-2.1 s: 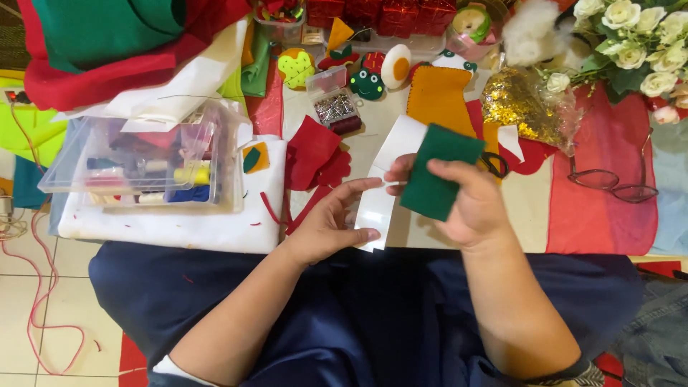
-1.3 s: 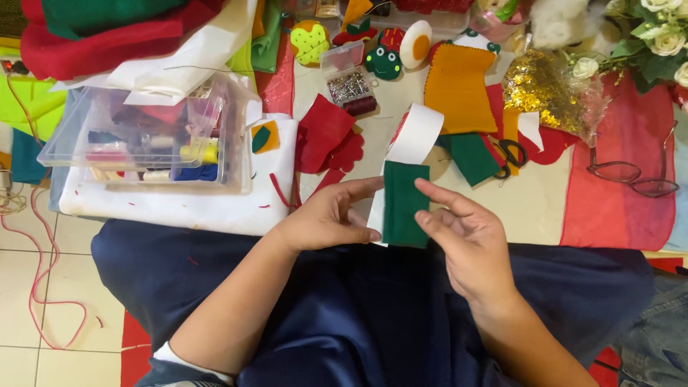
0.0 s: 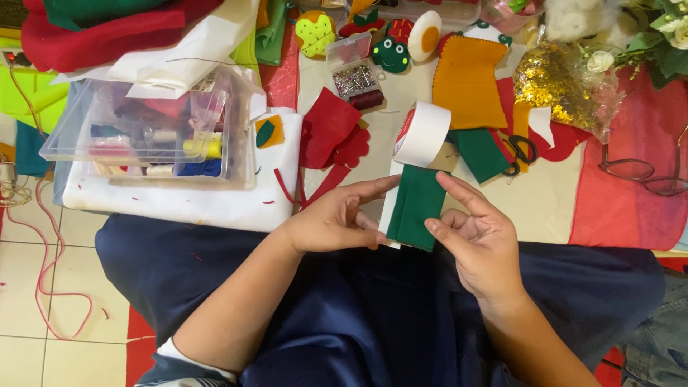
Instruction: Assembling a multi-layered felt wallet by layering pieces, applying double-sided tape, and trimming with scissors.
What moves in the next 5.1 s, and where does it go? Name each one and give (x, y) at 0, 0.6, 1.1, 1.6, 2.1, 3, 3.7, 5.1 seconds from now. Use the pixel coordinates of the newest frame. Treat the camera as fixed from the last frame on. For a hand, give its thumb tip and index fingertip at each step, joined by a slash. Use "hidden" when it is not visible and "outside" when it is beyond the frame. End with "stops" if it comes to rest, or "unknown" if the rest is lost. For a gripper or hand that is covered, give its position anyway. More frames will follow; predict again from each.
green felt rectangle: (416, 207) (428, 96) (437, 172) (420, 195) (419, 200) (417, 201) stops
white double-sided tape roll: (423, 133) (419, 142) (431, 102) (428, 116) (429, 108) stops
left hand: (382, 242)/(401, 178) (387, 239)/(384, 168) (398, 239)/(415, 189) (399, 243)/(417, 188) (398, 245)/(417, 183) (398, 246)/(416, 184) (398, 252)/(417, 187) (397, 230)/(410, 184)
right hand: (427, 224)/(443, 176) (442, 113)/(459, 65) (453, 194)/(471, 133) (432, 217)/(448, 163) (432, 220)/(446, 170) (429, 220)/(443, 171) (428, 221)/(442, 171) (425, 219)/(435, 172)

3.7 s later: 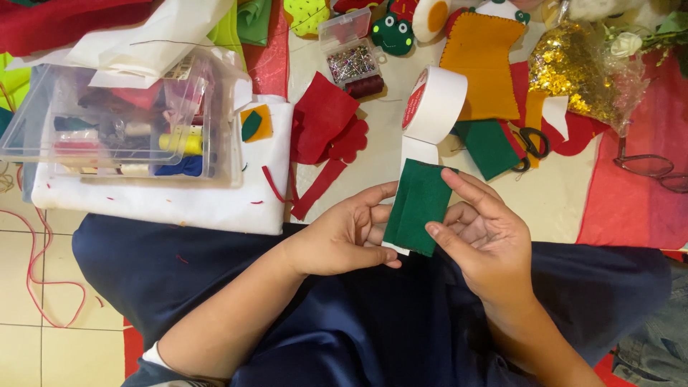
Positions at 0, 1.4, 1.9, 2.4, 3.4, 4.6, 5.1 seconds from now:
green felt rectangle: (418, 207) (415, 210) (414, 215) (411, 218) (406, 210) (392, 218) (395, 216)
black-handled scissors: (526, 145) (526, 145) (526, 145) (526, 145) (526, 145) (526, 145) (559, 152)
left hand: (396, 262)/(418, 190) (396, 238)/(411, 185) (393, 242)/(412, 201) (397, 233)/(406, 222) (401, 230)/(399, 218) (391, 216)/(409, 178) (392, 218)/(418, 193)
right hand: (430, 228)/(447, 174) (426, 226)/(439, 174) (428, 183)/(433, 172) (407, 181)/(440, 166) (412, 164)/(441, 149) (525, 161)/(547, 139) (547, 154)/(577, 149)

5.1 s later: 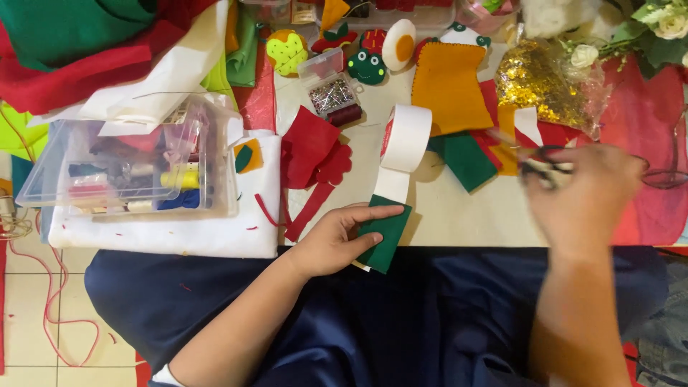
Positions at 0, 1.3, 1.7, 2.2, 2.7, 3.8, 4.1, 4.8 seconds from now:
green felt rectangle: (383, 233) (385, 227) (385, 228) (384, 229) (383, 230) (381, 232) (381, 233) (361, 224)
white double-sided tape roll: (406, 138) (409, 125) (407, 125) (406, 126) (405, 126) (404, 129) (404, 129) (411, 102)
black-handled scissors: (534, 161) (431, 216) (432, 217) (426, 217) (421, 217) (416, 219) (417, 222) (517, 161)
left hand: (381, 236)/(402, 210) (378, 229)/(402, 208) (378, 229)/(401, 208) (375, 230)/(399, 208) (376, 231)/(399, 210) (373, 235)/(395, 211) (372, 235)/(394, 211) (354, 207)/(348, 182)
right hand: (524, 164)/(550, 158) (427, 239)/(455, 226) (429, 240)/(458, 225) (423, 240)/(449, 228) (418, 239)/(443, 230) (410, 238)/(433, 234) (412, 238)/(433, 235) (516, 174)/(530, 172)

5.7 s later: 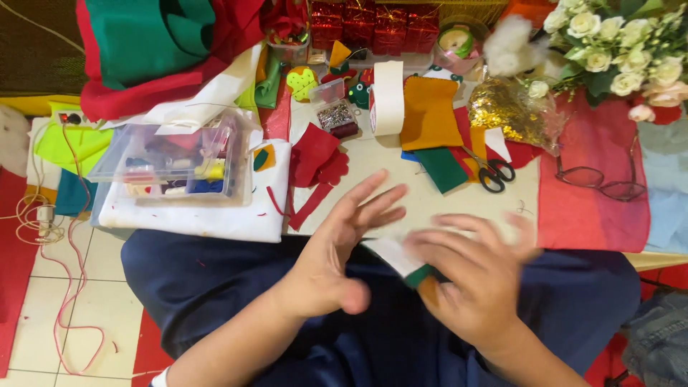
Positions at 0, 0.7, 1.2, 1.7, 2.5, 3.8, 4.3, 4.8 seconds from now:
green felt rectangle: (402, 261) (431, 280) (436, 312) (439, 328) (432, 274) (370, 333) outside outside
black-handled scissors: (487, 170) (487, 170) (487, 170) (487, 170) (487, 170) (491, 175) (569, 262) outside
left hand: (349, 303)/(382, 176) (415, 323)/(401, 268) (406, 322)/(390, 324) (405, 331)/(384, 332) (392, 304)/(390, 260) (390, 317)/(388, 298) outside/(446, 371) outside
right hand: (421, 260)/(412, 255) (450, 287)/(505, 227) (452, 293)/(514, 234) (482, 296)/(549, 269) (457, 272)/(518, 247) (494, 184)/(490, 171) (554, 268)/(545, 296) outside

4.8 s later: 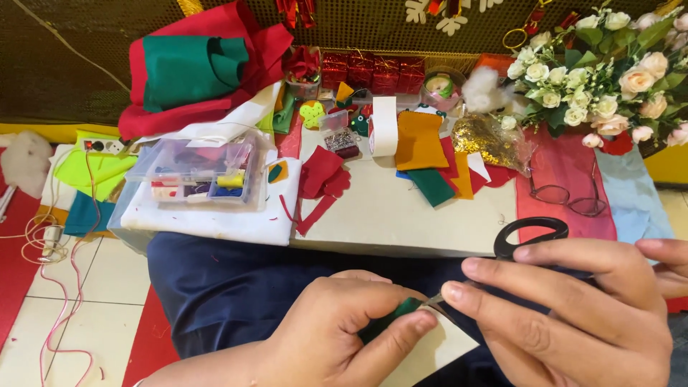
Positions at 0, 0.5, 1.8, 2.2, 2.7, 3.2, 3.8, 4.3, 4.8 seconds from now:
green felt rectangle: (428, 335) (424, 338) (421, 339) (421, 339) (420, 339) (420, 340) (420, 341) (421, 345) (400, 364)
black-handled scissors: (505, 258) (499, 259) (503, 274) (501, 275) (502, 276) (502, 275) (501, 278) (509, 276) (492, 279)
left hand: (431, 318)/(432, 325) (429, 318)/(407, 338) (425, 327)/(438, 318) (425, 331)/(434, 318) (425, 331)/(437, 318) (425, 330)/(438, 318) (425, 332)/(434, 319) (427, 340)/(448, 331) (397, 336)/(422, 351)
right hand: (473, 277)/(453, 284) (478, 299)/(443, 294) (479, 298)/(452, 298) (487, 298)/(453, 303) (484, 300)/(455, 301) (485, 295)/(454, 299) (492, 300)/(455, 305) (482, 298)/(470, 303) (470, 300)/(465, 307)

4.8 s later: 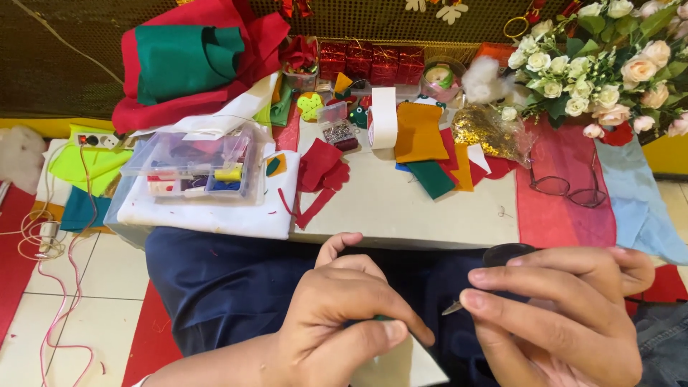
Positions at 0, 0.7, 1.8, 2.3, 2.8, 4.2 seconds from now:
green felt rectangle: (404, 357) (422, 342) (422, 341) (423, 341) (421, 342) (416, 343)
black-handled scissors: (497, 271) (518, 309) (513, 305) (514, 304) hidden (505, 306)
left hand: (401, 330)/(425, 344) (420, 320)/(442, 323) (417, 325)/(437, 325) (420, 328)/(437, 324) (424, 323)/(437, 327) (413, 323)/(433, 326)
right hand: (474, 292)/(469, 299) (488, 346)/(473, 331) (488, 339)/(468, 324) (476, 353)/(462, 329) unknown

